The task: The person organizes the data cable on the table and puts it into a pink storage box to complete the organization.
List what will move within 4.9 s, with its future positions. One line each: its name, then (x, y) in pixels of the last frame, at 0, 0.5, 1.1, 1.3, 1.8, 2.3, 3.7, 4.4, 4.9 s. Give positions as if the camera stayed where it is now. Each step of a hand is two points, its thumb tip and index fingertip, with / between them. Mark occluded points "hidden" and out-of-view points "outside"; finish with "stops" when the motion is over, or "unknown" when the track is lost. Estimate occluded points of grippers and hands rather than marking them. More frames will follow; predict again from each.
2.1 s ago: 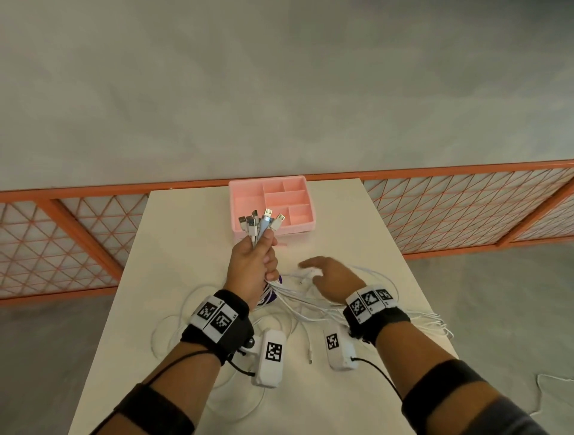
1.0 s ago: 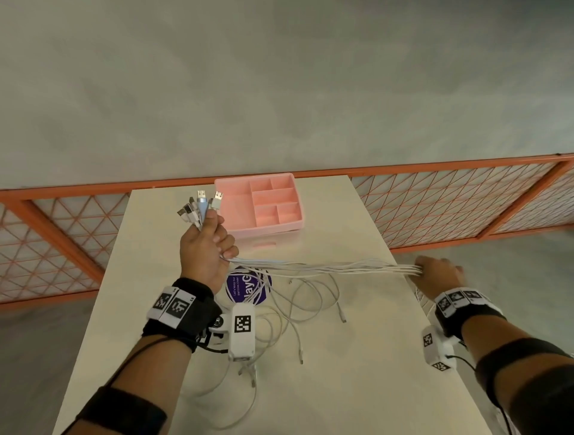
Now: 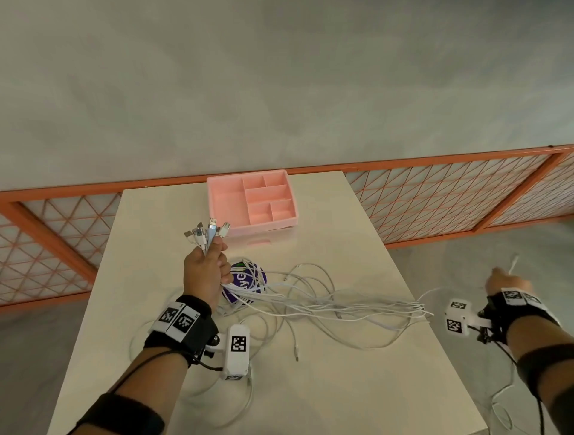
bundle of white data cables: (287, 304) (260, 258) (287, 292) (296, 335) (286, 351) (278, 332) (268, 321) (263, 302) (266, 304)
single white data cable: hidden hidden hidden hidden (331, 284) (319, 262) (263, 284) (301, 279) (290, 270)
left hand: (216, 237)/(223, 250) (235, 189)/(246, 205) (201, 232)/(207, 245) (242, 268)/(244, 281) (247, 277)/(250, 292) (240, 265)/(238, 279) (243, 258)/(250, 273) (206, 245)/(214, 259) (246, 240)/(253, 244)
right hand: (491, 282)/(490, 287) (250, 275)/(259, 264) (445, 300)/(448, 309) (458, 303)/(458, 311) (346, 302)/(355, 299) (333, 265)/(336, 265) (252, 292)/(246, 267) (306, 296)/(304, 297) (264, 250)/(264, 239)

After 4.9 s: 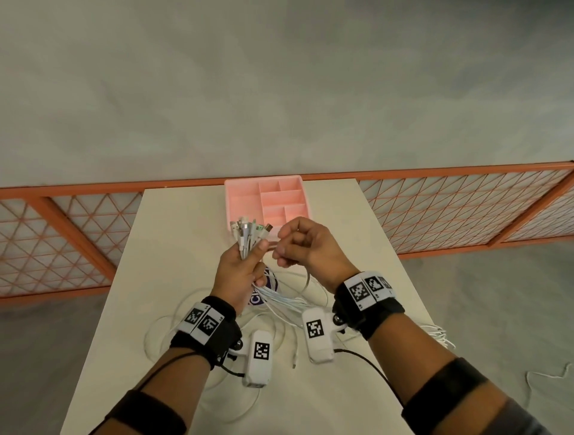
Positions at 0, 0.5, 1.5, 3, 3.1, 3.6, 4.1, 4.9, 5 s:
bundle of white data cables: (280, 302) (282, 317) (282, 313) (277, 309) (279, 309) (281, 313) (292, 330) (301, 285) (302, 282)
single white data cable: (303, 271) (300, 250) (280, 255) (287, 205) (290, 202) (286, 247) (349, 147) hidden hidden
left hand: (263, 240)/(269, 245) (262, 263)/(263, 266) (270, 256)/(268, 256) (266, 258)/(260, 255) (266, 258)/(261, 255) (262, 257)/(259, 258) (251, 276)/(251, 279) (257, 207)/(268, 220) (258, 203)/(269, 216)
right hand: (280, 250)/(281, 239) (301, 252)/(292, 232) (280, 255)/(280, 256) (294, 196)/(289, 206) (300, 194)/(294, 205) (297, 245)/(287, 259) (356, 166)/(341, 159) (364, 228)/(364, 235) (304, 245)/(303, 238)

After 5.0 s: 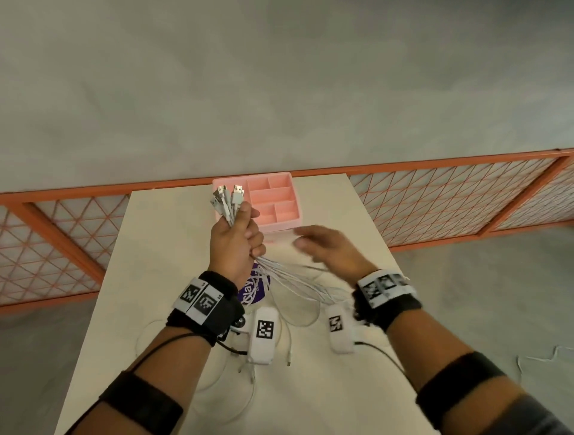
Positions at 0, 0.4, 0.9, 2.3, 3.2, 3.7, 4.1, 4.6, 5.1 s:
bundle of white data cables: (291, 281) (268, 270) (285, 293) (260, 332) (243, 278) (261, 304) (281, 327) (286, 347) (271, 328)
single white data cable: hidden hidden hidden hidden hidden hidden (315, 294) (316, 293) (296, 260)
left hand: (244, 202)/(256, 215) (184, 192)/(201, 205) (207, 225)/(217, 239) (265, 270)/(264, 289) (242, 251)/(254, 260) (218, 265)/(224, 276) (220, 273)/(225, 288) (244, 279)/(242, 293) (233, 266)/(234, 278)
right hand: (293, 243)/(292, 236) (304, 298)/(310, 305) (427, 290)/(426, 296) (250, 251)/(240, 256) (241, 289)/(252, 297) (266, 314)/(281, 321) (330, 329)/(336, 330) (317, 304)/(325, 302) (302, 283)/(301, 279)

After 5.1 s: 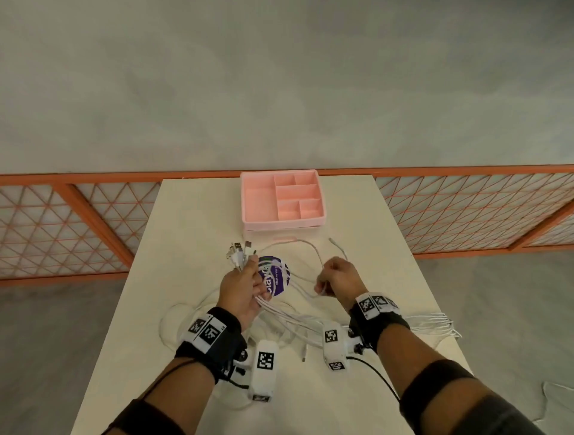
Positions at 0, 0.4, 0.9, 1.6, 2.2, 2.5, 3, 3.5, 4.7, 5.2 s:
bundle of white data cables: (291, 321) (286, 291) (291, 292) (288, 292) (273, 279) (283, 291) (280, 302) (286, 301) (290, 297) (301, 296)
single white data cable: (318, 257) (276, 265) (311, 293) (267, 254) (265, 249) (279, 270) (266, 262) (271, 250) (354, 272) (333, 249)
left hand: (258, 258)/(258, 269) (248, 240)/(259, 246) (247, 246)/(250, 247) (261, 243)/(265, 247) (231, 237)/(241, 243) (244, 246)/(247, 246) (258, 244)/(266, 248) (252, 242)/(263, 253) (228, 232)/(232, 246) (288, 226)/(289, 235)
right hand: (324, 281)/(323, 276) (283, 271)/(287, 273) (346, 325)/(350, 319) (265, 261)/(270, 269) (272, 254)/(271, 260) (288, 275)/(289, 279) (263, 271)/(266, 281) (277, 260)/(275, 270) (352, 274)/(358, 278) (321, 239)/(304, 248)

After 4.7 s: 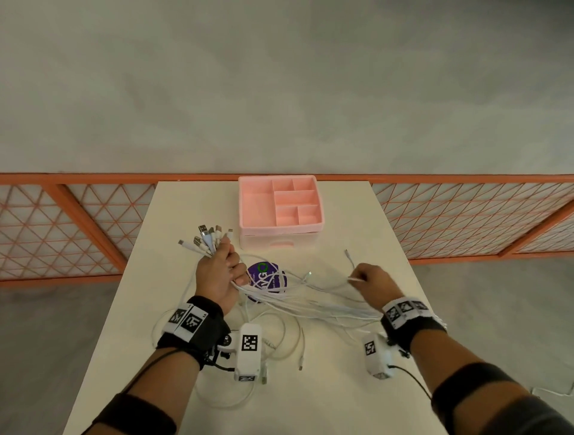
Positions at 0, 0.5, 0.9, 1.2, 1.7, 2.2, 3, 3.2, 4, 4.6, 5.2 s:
bundle of white data cables: (289, 306) (301, 306) (297, 311) (298, 319) (297, 311) (295, 322) (271, 278) (282, 280) (299, 339) (288, 335) (286, 317)
single white data cable: (353, 280) (334, 257) (310, 215) (367, 180) (312, 239) (372, 175) hidden hidden hidden hidden hidden
single white data cable: (351, 262) (351, 262) (351, 262) (351, 262) (351, 262) (351, 262) (351, 262) (351, 262) (351, 262) (338, 268) (290, 256)
left hand: (226, 239)/(230, 253) (289, 234)/(289, 243) (280, 246)/(282, 254) (266, 256)/(264, 264) (282, 247)/(279, 262) (259, 263)/(263, 270) (245, 214)/(253, 239) (210, 211)/(220, 237) (256, 251)/(248, 272) (257, 255)/(248, 274) (240, 241)/(256, 264)
right hand: (350, 281)/(356, 286) (322, 248)/(305, 257) (318, 216)/(319, 211) (380, 187)/(376, 176) (306, 252)/(304, 232) (384, 178)/(376, 182) (260, 296)/(268, 294) (306, 300)/(317, 307) (358, 315)/(369, 297) (338, 300)/(339, 296) (286, 258)/(284, 256)

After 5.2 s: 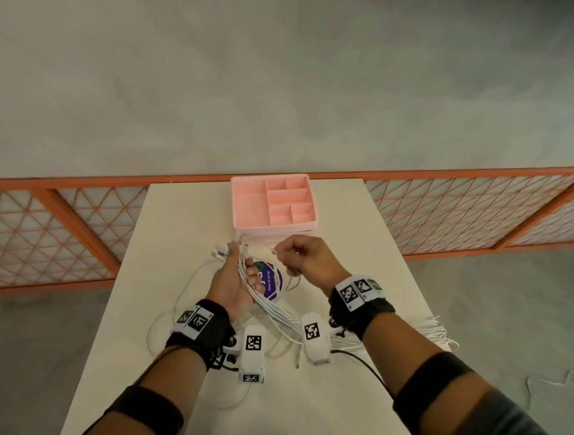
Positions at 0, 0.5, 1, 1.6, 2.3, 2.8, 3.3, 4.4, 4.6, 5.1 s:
bundle of white data cables: (281, 316) (283, 314) (283, 308) (287, 308) (286, 318) (292, 325) (287, 321) (296, 316) (297, 311) (280, 281)
single white data cable: (278, 254) (265, 293) (297, 290) (278, 260) (279, 260) (341, 195) (281, 243) (437, 227) hidden hidden
left hand: (234, 241)/(249, 264) (241, 258)/(244, 265) (233, 246)/(236, 258) (267, 241)/(271, 247) (269, 257)/(270, 267) (257, 264)/(257, 267) (262, 259)/(264, 265) (235, 243)/(243, 262) (247, 233)/(253, 253) (203, 203)/(217, 224)
right hand: (280, 257)/(277, 255) (271, 299)/(268, 296) (305, 298)/(301, 297) (290, 261)/(280, 248) (277, 262)/(284, 268) (347, 199)/(339, 206) (288, 243)/(285, 253) (419, 239)/(417, 236) (372, 249)/(400, 251) (302, 303)/(310, 306)

